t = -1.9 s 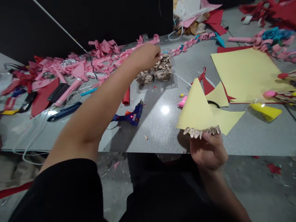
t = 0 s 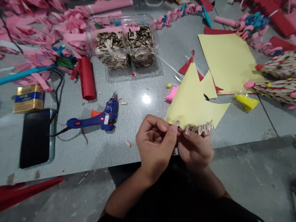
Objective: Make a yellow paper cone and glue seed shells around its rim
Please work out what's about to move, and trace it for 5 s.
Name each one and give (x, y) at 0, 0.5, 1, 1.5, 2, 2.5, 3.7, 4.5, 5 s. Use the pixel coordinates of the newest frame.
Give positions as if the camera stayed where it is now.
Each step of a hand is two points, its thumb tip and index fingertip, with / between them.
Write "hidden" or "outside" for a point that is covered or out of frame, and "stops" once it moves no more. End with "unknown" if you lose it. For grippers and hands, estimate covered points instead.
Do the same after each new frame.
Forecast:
yellow paper cone with seed shell trim: (191, 102) (190, 103) (182, 105) (170, 106) (169, 106) (156, 110) (156, 110) (158, 109) (160, 110)
blue hot glue gun: (104, 118) (104, 118) (104, 118) (106, 114) (124, 146) hidden (109, 144) (71, 149) (106, 122)
sunflower seed shell: (178, 124) (175, 125) (172, 129) (165, 129) hidden hidden hidden (153, 131) (154, 130)
left hand: (179, 123)/(165, 133) (178, 123)/(158, 140) (91, 137)/(90, 119) (89, 118)/(100, 113) (123, 156)/(130, 137) unknown
right hand: (182, 128)/(190, 113) (182, 128)/(192, 114) (180, 130)/(199, 110) (173, 130)/(185, 107) (183, 130)/(184, 105) (180, 117)/(170, 107) (169, 118)/(172, 110) (171, 119)/(174, 108) (171, 121)/(176, 113)

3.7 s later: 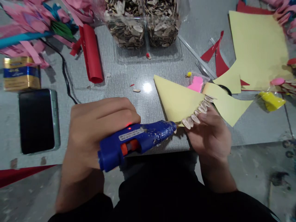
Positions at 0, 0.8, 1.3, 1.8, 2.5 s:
yellow paper cone with seed shell trim: (179, 102) (181, 101) (183, 102) (207, 98) (202, 98)
blue hot glue gun: (136, 140) (96, 146) (116, 109) (112, 116) (112, 116)
sunflower seed shell: hidden (173, 125) (173, 124) (197, 123) (187, 126)
left hand: (155, 150)/(135, 131) (120, 146)/(124, 121) (107, 112)/(109, 103) (134, 145)/(145, 138) (163, 163)/(170, 164)
right hand: (195, 112)/(200, 103) (196, 114)/(200, 101) (195, 116)/(201, 107) (223, 116)/(245, 111) (211, 121)/(226, 98)

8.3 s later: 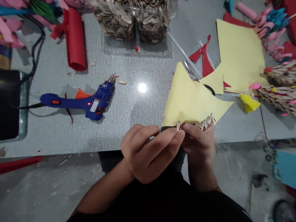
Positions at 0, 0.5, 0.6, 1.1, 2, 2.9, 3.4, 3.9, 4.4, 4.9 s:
yellow paper cone with seed shell trim: (187, 102) (206, 100) (207, 100) (178, 107) (158, 107) (103, 92) (155, 86) (175, 79) (174, 87) (171, 91)
sunflower seed shell: (178, 126) (181, 141) (177, 142) hidden hidden hidden hidden hidden hidden hidden
left hand: (173, 137)/(181, 138) (171, 153)/(179, 140) (171, 148)/(178, 141) (153, 137)/(154, 134) (137, 127)/(139, 107) (61, 124)/(70, 95) (138, 121)/(133, 95) (175, 131)/(164, 117) (157, 125)/(158, 113) (163, 136)/(160, 125)

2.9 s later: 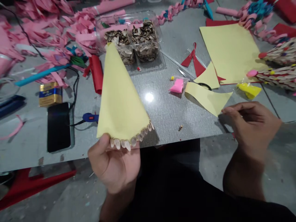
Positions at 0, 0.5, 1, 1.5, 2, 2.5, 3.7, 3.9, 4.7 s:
yellow paper cone with seed shell trim: (120, 105) (153, 94) (165, 86) (166, 91) (165, 95) (180, 101) (157, 85) (155, 85) (155, 87)
blue hot glue gun: (92, 118) (92, 118) (92, 118) (92, 118) (92, 118) (92, 118) (118, 105) (120, 103) (124, 104)
left hand: (100, 128)/(102, 110) (145, 118)/(139, 103) (171, 121)/(163, 114) (158, 120)/(159, 112) (165, 128)/(162, 121) (145, 153)/(152, 149) (123, 97)/(124, 104) (124, 98)/(124, 104) (122, 96)/(120, 108)
right hand: (223, 108)/(227, 111) (204, 126)/(190, 133) (188, 130)/(168, 115) (184, 114)/(169, 106) (181, 125)/(179, 112) (190, 113)/(193, 101) (166, 90)/(169, 87) (166, 90)/(168, 88) (164, 94)/(165, 90)

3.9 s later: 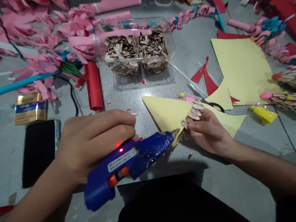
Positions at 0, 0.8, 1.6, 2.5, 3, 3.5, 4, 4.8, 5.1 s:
yellow paper cone with seed shell trim: (169, 113) (168, 114) (168, 112) (164, 112) (166, 113) (168, 111) (202, 86) (217, 81) (218, 82)
blue hot glue gun: (129, 160) (133, 159) (143, 147) (141, 144) (138, 147) (138, 150) (136, 139) (144, 138) (144, 138)
left hand: (132, 136)/(131, 139) (129, 133)/(125, 144) (143, 143)/(137, 135) (137, 141)/(130, 138) (136, 142)/(128, 139) (135, 145)/(127, 140) (125, 129)/(130, 125) (123, 41)/(125, 46) (126, 41)/(123, 44)
right hand: (185, 123)/(185, 117) (182, 127)/(181, 119) (181, 122)/(183, 113) (179, 123)/(178, 114) (181, 122)/(179, 114) (183, 121)/(182, 111) (228, 93)/(246, 87) (235, 85)/(248, 84) (239, 88)/(254, 85)

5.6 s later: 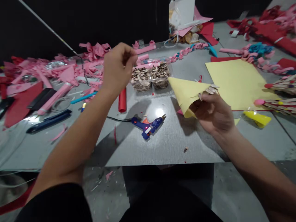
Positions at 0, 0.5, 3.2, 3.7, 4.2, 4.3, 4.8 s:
yellow paper cone with seed shell trim: (189, 93) (179, 100) (176, 103) (174, 102) (167, 105) (166, 103) (170, 101)
left hand: (135, 57)/(135, 60) (168, 135)/(177, 132) unknown
right hand: (198, 95)/(206, 93) (188, 111)/(190, 101) (176, 126)/(186, 116) (177, 122)/(186, 115) (187, 107)/(184, 108) (187, 104)/(186, 110) (181, 108)/(185, 113)

